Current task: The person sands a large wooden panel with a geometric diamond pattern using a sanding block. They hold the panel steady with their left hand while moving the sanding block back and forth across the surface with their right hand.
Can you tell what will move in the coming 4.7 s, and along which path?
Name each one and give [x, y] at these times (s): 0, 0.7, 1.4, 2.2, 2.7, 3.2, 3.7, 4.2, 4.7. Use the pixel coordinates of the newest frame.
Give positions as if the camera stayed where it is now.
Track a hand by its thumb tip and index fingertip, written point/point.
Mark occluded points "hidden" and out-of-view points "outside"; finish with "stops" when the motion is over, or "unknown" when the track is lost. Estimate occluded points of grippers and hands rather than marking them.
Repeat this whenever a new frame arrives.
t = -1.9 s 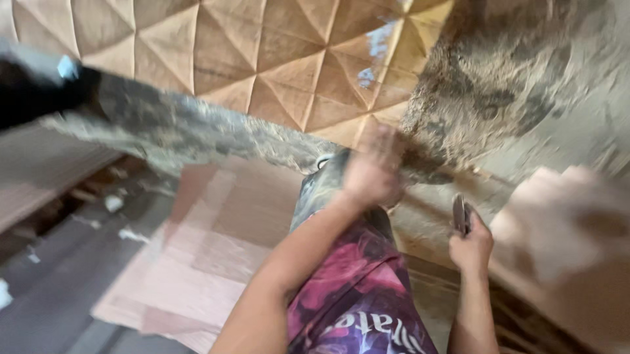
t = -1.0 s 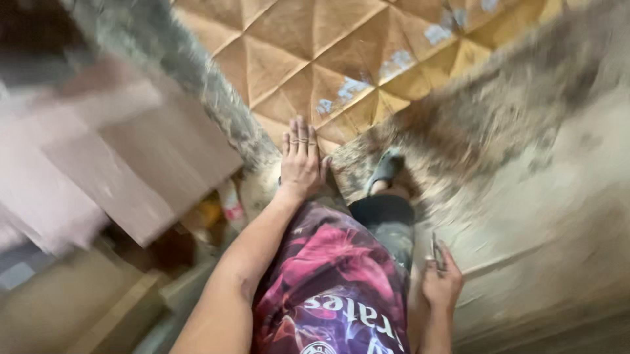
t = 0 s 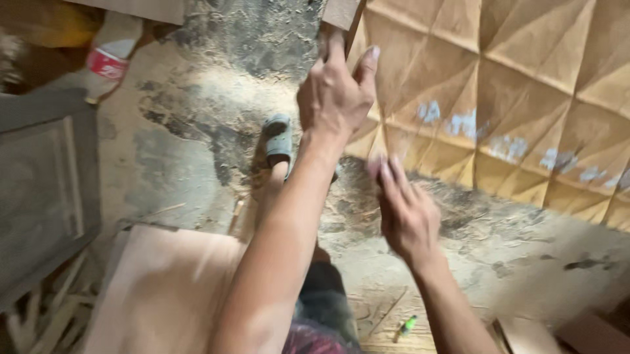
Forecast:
small brown sanding block: [379, 172] [415, 162] [420, 162] [413, 166] [424, 146] [411, 161] [395, 136] [399, 150] [398, 149]
left hand: [364, 50]/[338, 39] [374, 41]/[346, 65] [377, 40]/[350, 71] [376, 48]/[351, 75] [383, 49]/[350, 65] [376, 38]/[357, 55] [374, 43]/[349, 63] [379, 46]/[346, 61] [375, 43]/[348, 69]
right hand: [385, 186]/[385, 165] [418, 185]/[407, 162] [429, 180]/[412, 160] [404, 183]/[415, 154] [408, 174]/[420, 149] [402, 179]/[408, 145] [393, 180]/[389, 146] [395, 187]/[393, 150] [394, 180]/[392, 149]

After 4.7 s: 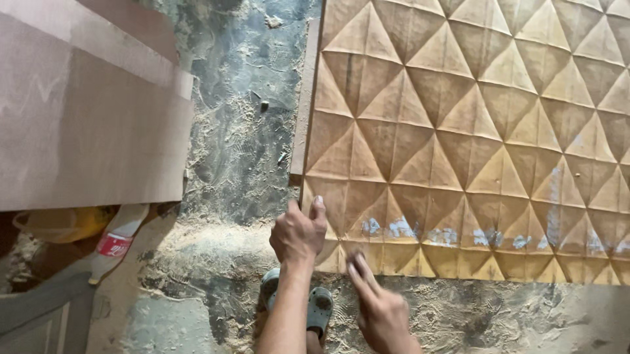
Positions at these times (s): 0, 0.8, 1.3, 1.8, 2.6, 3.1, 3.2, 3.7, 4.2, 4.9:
small brown sanding block: [355, 262] [364, 269] [353, 253] [359, 257] [351, 251] [379, 353] [392, 349] [423, 340] [384, 329] [413, 251]
left hand: [315, 196]/[304, 214] [315, 195]/[305, 213] [315, 197]/[304, 214] [313, 194]/[307, 211] [306, 195]/[304, 209] [383, 291]/[372, 256] [428, 332]/[427, 303] [326, 278]/[316, 250] [345, 302]/[348, 274] [378, 198]/[384, 182]
right hand: [363, 288]/[350, 262] [370, 293]/[355, 269] [369, 285]/[351, 261] [371, 287]/[352, 261] [362, 283]/[350, 256] outside outside/[393, 347] outside/[421, 326] [379, 342]/[379, 330] [402, 285]/[410, 257]

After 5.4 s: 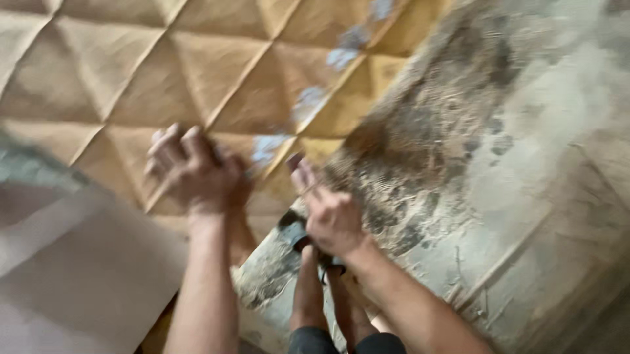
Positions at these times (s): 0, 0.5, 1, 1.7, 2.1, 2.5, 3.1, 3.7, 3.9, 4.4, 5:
small brown sanding block: [297, 165] [296, 170] [301, 179] [294, 154] [288, 179] [287, 178] [285, 178] [284, 178] [297, 194] [300, 183] [304, 157]
left hand: [219, 153]/[203, 142] [219, 150]/[200, 136] [221, 150]/[196, 131] [221, 150]/[197, 134] stops
right hand: [314, 190]/[295, 167] [311, 201]/[297, 177] [306, 198]/[299, 172] [307, 189]/[297, 160] [321, 205]/[290, 186] [318, 216]/[291, 192] [316, 212]/[288, 191] [305, 208]/[286, 189] [310, 206]/[290, 189] [308, 207]/[299, 184] [330, 190]/[306, 170]

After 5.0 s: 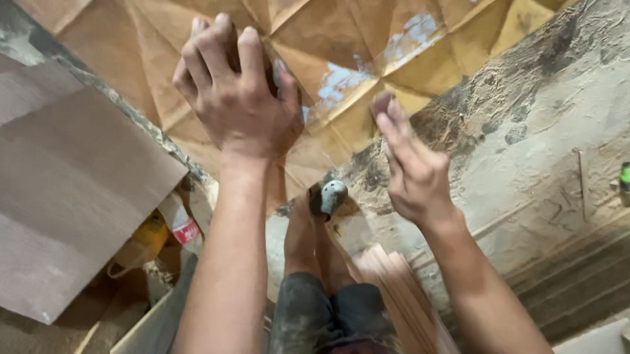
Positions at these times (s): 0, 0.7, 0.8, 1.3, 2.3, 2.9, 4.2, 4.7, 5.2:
small brown sanding block: [382, 107] [389, 132] [384, 101] [378, 130] [368, 147] [370, 148] [366, 146] [350, 126] [366, 133]
right hand: [400, 156]/[385, 125] [404, 155]/[388, 120] [401, 141]/[386, 107] [388, 159]/[380, 132] [373, 162]/[377, 123] [372, 167]/[374, 135] [392, 176]/[361, 150] [381, 170]/[351, 139] [379, 165]/[365, 133]

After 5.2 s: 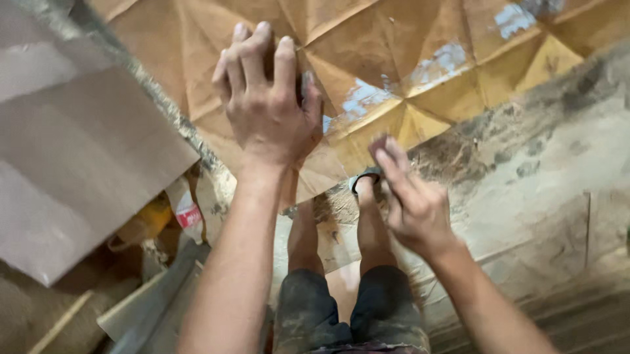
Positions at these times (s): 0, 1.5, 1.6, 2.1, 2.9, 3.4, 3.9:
small brown sanding block: [380, 149] [430, 126] [427, 140] [418, 120] [428, 152] [426, 147] [432, 139]
left hand: [299, 80]/[286, 40] [369, 161]/[387, 137] [367, 154]/[387, 131] [377, 162]/[378, 141] [368, 152]/[365, 139] [367, 151]/[368, 137] [374, 147]/[372, 136]
right hand: [388, 182]/[379, 150] [439, 161]/[418, 133] [432, 167]/[409, 143] [425, 160]/[407, 131] [428, 172]/[410, 137] [427, 168]/[421, 124] [436, 156]/[417, 123]

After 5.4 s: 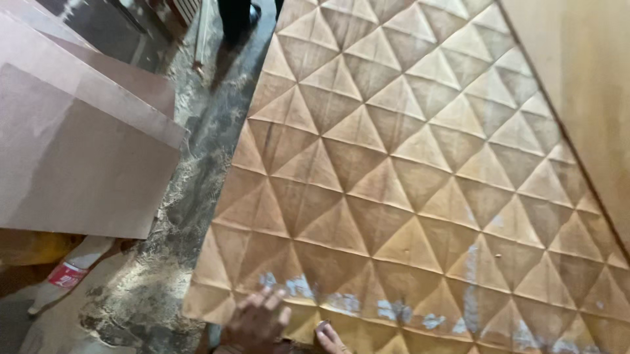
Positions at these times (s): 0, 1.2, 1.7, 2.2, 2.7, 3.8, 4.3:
small brown sanding block: hidden [347, 353] [337, 341] [334, 335] outside [334, 349] outside
left hand: [288, 333]/[285, 311] outside/[292, 309] outside/[292, 312] [295, 353]/[294, 318] [301, 347]/[296, 319] [299, 341]/[296, 325] outside/[308, 331]

